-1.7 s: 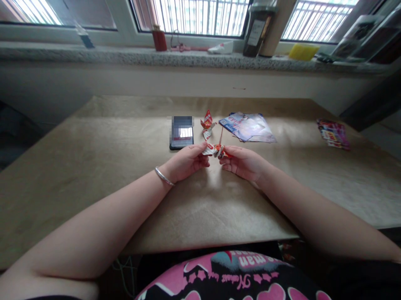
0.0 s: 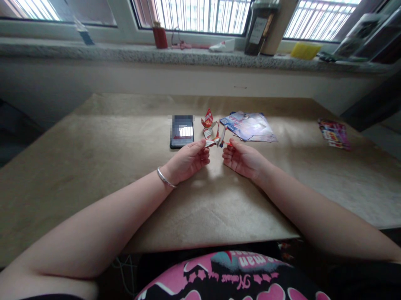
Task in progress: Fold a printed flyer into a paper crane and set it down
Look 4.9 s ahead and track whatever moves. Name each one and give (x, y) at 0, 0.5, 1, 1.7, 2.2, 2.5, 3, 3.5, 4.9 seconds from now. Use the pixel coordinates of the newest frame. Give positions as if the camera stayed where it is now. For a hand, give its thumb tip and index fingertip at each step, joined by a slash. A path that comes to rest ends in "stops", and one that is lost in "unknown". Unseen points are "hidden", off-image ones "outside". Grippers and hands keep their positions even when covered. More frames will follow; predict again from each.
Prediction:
red and white paper crane: (217, 140) (219, 132) (222, 137) (216, 150) (218, 152) (218, 152) (218, 147) (219, 151) (223, 148)
left hand: (209, 139)/(207, 147) (214, 145)/(214, 146) (222, 155)/(221, 157) (212, 150)/(213, 148) (213, 151)/(210, 152) (213, 151)/(209, 156) (214, 154)/(207, 142) (215, 155)/(210, 145) (215, 146)/(212, 152)
right hand: (226, 137)/(231, 148) (237, 131)/(236, 139) (227, 141)/(232, 140) (223, 148)/(225, 148) (224, 151)/(224, 153) (224, 151)/(224, 152) (227, 152)/(224, 151) (222, 147)/(221, 144) (226, 144)/(221, 142)

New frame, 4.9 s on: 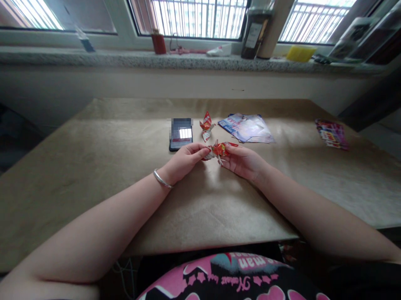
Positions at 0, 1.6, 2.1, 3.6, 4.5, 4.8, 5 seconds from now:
red and white paper crane: (219, 151) (218, 142) (208, 122) stops
blue and red printed flyer: (247, 128) (247, 128) (247, 128) (247, 124) (243, 137) (237, 141) (229, 141)
red and white paper crane: (207, 126) (207, 126) (202, 120) (199, 118) stops
left hand: (213, 149)/(211, 155) (208, 152)/(209, 146) (211, 152)/(212, 149) (213, 156)/(215, 155) (212, 157)/(215, 157) stops
right hand: (223, 147)/(219, 145) (223, 142)/(226, 143) (215, 126)/(217, 124) (241, 138)/(242, 131) (239, 150)/(240, 152) (236, 158)/(237, 159) (231, 162)/(233, 163)

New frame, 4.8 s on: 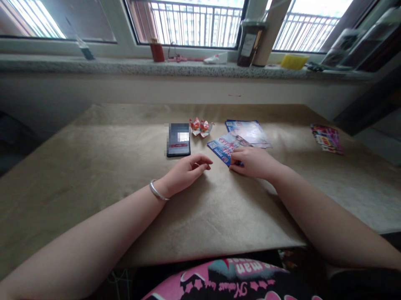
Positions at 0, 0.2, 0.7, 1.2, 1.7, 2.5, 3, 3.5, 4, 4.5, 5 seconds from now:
blue and red printed flyer: (232, 150) (223, 151) (219, 163) (217, 169) (215, 178) (215, 180) (213, 177) stops
left hand: (207, 166)/(211, 165) (206, 166)/(212, 167) (206, 170)/(214, 164) (205, 175)/(209, 165) (209, 181)/(215, 177) (211, 181)/(219, 178) (204, 176)/(213, 173) (205, 176)/(207, 168) (204, 174)/(207, 170) (206, 174)/(208, 172) (207, 173)/(205, 174)
right hand: (231, 165)/(233, 166) (227, 170)/(229, 171) (232, 183)/(232, 183) (237, 182)/(237, 182) (223, 174)/(221, 175) (221, 167)/(221, 169) (230, 174)/(221, 170) (230, 171)/(221, 169) (226, 169)/(218, 169) (224, 168)/(216, 168) (222, 168)/(213, 166)

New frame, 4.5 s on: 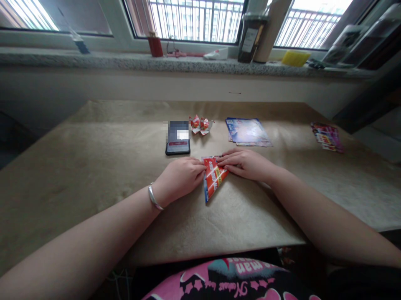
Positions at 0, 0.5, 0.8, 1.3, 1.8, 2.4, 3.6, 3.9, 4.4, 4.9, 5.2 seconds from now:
left hand: (207, 173)/(208, 171) (207, 172)/(205, 173) (208, 172)/(205, 172) (207, 171)/(204, 171) (210, 174)/(205, 172) (213, 176)/(212, 167) (214, 180)/(213, 169) (214, 178)/(213, 168) (212, 176)/(212, 171) stops
right hand: (225, 167)/(216, 167) (223, 167)/(214, 165) (222, 166)/(214, 164) (222, 165)/(212, 164) (222, 165)/(212, 164) (222, 166)/(216, 168) (225, 178)/(217, 176) (225, 177)/(217, 175) (223, 177)/(214, 171) stops

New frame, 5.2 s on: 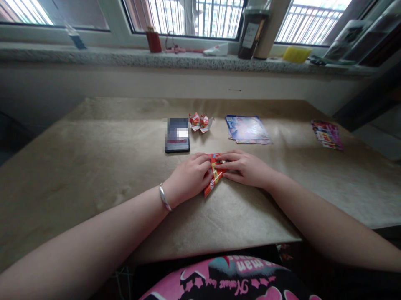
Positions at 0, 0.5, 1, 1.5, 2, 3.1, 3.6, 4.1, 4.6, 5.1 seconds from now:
left hand: (214, 172)/(212, 170) (214, 174)/(220, 165) (217, 177)/(219, 165) (217, 181)/(218, 165) (217, 181)/(222, 165) (218, 183)/(222, 166) stops
right hand: (223, 175)/(214, 170) (224, 175)/(216, 169) (226, 175)/(220, 176) (227, 174)/(223, 178) (228, 177)/(224, 179) (229, 177)/(226, 181) (232, 172)/(231, 177) (235, 168)/(233, 171) (239, 164)/(236, 166) (243, 157)/(241, 159)

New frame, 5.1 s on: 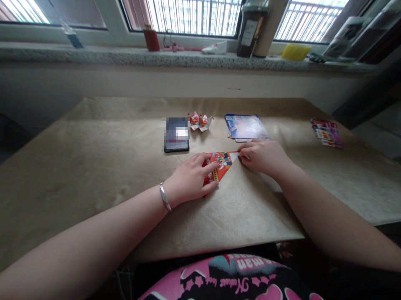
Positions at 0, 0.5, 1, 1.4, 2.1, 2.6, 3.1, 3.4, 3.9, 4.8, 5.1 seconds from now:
blue and red printed flyer: (217, 166) (217, 166) (217, 166) (216, 166) (217, 160) (216, 158) (218, 155) (217, 156) (215, 158) stops
left hand: (217, 183)/(220, 166) (217, 183)/(220, 166) (217, 183)/(220, 166) (217, 183)/(219, 164) (201, 176)/(214, 174) (204, 168)/(216, 169) (212, 175)/(222, 169) (207, 173)/(216, 169) (200, 170)/(205, 171) (187, 168)/(191, 173) (185, 166)/(189, 173)
right hand: (242, 155)/(241, 157) (246, 152)/(245, 155) (244, 150)/(243, 151) (227, 171)/(222, 172) (230, 168)/(226, 170) (227, 169)/(223, 171) (226, 168)/(223, 172) stops

